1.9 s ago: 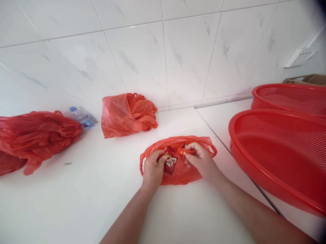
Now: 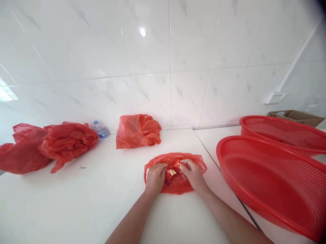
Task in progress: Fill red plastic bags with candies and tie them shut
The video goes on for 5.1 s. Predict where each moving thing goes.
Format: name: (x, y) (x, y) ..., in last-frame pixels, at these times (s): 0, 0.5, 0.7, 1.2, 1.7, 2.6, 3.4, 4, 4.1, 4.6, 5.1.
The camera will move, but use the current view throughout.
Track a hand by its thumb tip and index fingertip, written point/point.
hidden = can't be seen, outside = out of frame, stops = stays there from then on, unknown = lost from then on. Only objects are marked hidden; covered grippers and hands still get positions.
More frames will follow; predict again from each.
small orange-red candy packet: (178, 165) (178, 165) (181, 163) (175, 180) (174, 185) (174, 175) (177, 171) (180, 163) stops
red candy packet with yellow label: (172, 173) (172, 172) (171, 170) (168, 161) (172, 159) stops
dark red candy packet with white label: hidden hidden hidden (171, 174) (171, 174) hidden hidden (174, 171) (174, 171) (174, 168) (168, 160)
left hand: (165, 167)/(169, 165) (165, 167)/(170, 167) (172, 174)/(172, 165) (165, 168)/(168, 159) (168, 164)/(173, 159) (172, 174)/(173, 166) (170, 169)/(169, 167) (173, 181)/(174, 168) (172, 179)/(175, 166) (170, 175)/(169, 161) (164, 167)/(161, 162)
right hand: (181, 165)/(180, 164) (179, 166)/(180, 167) (182, 164)/(182, 165) (174, 182)/(173, 181) (175, 188)/(173, 185) (177, 178)/(173, 172) (177, 170)/(181, 175) (184, 163)/(184, 162) (184, 162)/(183, 159) (184, 166)/(186, 166) (185, 163)/(189, 165)

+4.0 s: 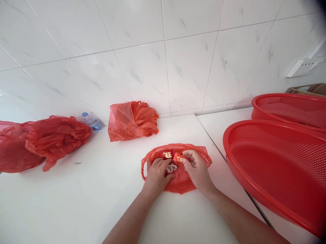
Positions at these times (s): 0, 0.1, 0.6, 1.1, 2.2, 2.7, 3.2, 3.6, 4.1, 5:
small orange-red candy packet: (179, 158) (179, 156) (181, 157) (181, 156) (179, 160) (179, 160) (178, 162) (173, 167) (176, 164) (168, 164)
dark red candy packet with white label: (171, 168) (172, 168) (170, 167) (161, 160) (173, 169) stops
left hand: (171, 175)/(172, 161) (171, 174)/(173, 160) (168, 170)/(166, 155) (161, 162)/(158, 156) (159, 168)/(162, 157) (161, 172)/(165, 161) (157, 161)/(158, 154) (159, 162)/(159, 155) (161, 164)/(162, 153) (168, 167)/(170, 164)
right hand: (184, 158)/(183, 156) (184, 157)/(182, 153) (183, 161)/(186, 161) (184, 158)/(189, 160) (182, 160)/(186, 163) (181, 160)/(186, 164) (181, 160)/(184, 162) (178, 165)/(178, 166) (178, 162)/(182, 164) (187, 161)/(184, 156)

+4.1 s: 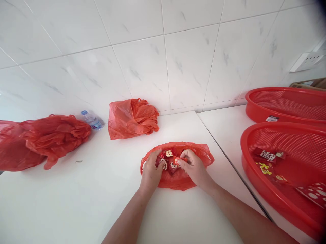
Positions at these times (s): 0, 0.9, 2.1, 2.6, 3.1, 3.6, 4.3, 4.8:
small orange-red candy packet: (176, 161) (169, 161) hidden hidden hidden (162, 165) stops
red candy packet with white lettering and dots: hidden (187, 157) (182, 160) (180, 161) (179, 164) (175, 164) stops
left hand: (162, 161)/(162, 151) (168, 164)/(171, 162) (166, 166)/(168, 163) (176, 175)/(175, 171) (174, 169)/(175, 168) (169, 165)/(170, 166) (168, 163)/(165, 163) (170, 164)/(167, 166)
right hand: (179, 159)/(182, 161) (188, 158)/(185, 153) (180, 163)/(183, 158) (177, 164)/(178, 155) (179, 159)/(178, 158) (179, 159)/(182, 163) (180, 158)/(183, 165) (176, 163)/(174, 162)

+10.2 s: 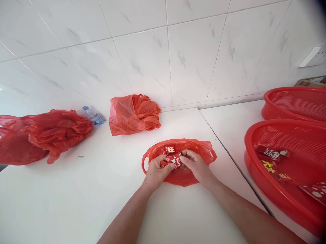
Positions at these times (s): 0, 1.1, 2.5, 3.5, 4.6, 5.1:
small orange-red candy packet: (163, 163) (160, 159) (167, 158) (180, 153) hidden hidden
red candy packet with white lettering and dots: (174, 161) (183, 151) (191, 154) stops
left hand: (175, 163)/(175, 162) (168, 157)/(166, 154) (171, 161)/(170, 157) (169, 160)/(169, 157) (171, 165)/(172, 157) (176, 167)/(174, 153)
right hand: (181, 156)/(179, 160) (188, 148)/(192, 155) (181, 160)/(177, 159) (184, 158)/(188, 163) (189, 156)/(188, 160) (182, 157)/(184, 164)

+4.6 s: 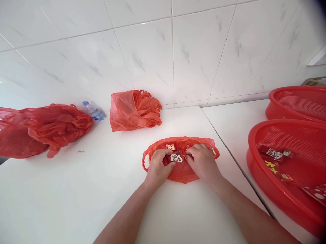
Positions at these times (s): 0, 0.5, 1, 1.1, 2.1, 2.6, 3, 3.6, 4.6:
red plastic bag with candies: (181, 159) (181, 159) (181, 159) (181, 159) (181, 159) (181, 159) (181, 159) (177, 162) (168, 189)
red candy packet with yellow label: (171, 147) (171, 147) (171, 147) (171, 147) (173, 153) (175, 156) (177, 154) (177, 154) hidden
left hand: (172, 163)/(173, 155) (177, 165)/(175, 151) (174, 161)/(176, 163) (173, 160)/(175, 158) (167, 155)/(173, 153) (169, 156)/(173, 155) (164, 153)/(165, 146) (151, 162)/(142, 145) (97, 118)/(98, 99)
right hand: (190, 154)/(189, 158) (183, 155)/(185, 161) (183, 158)/(180, 160) (183, 157)/(180, 155) (181, 158)/(177, 153) (180, 158)/(179, 156) (190, 149)/(187, 144) (206, 145)/(209, 131) (238, 110)/(236, 116)

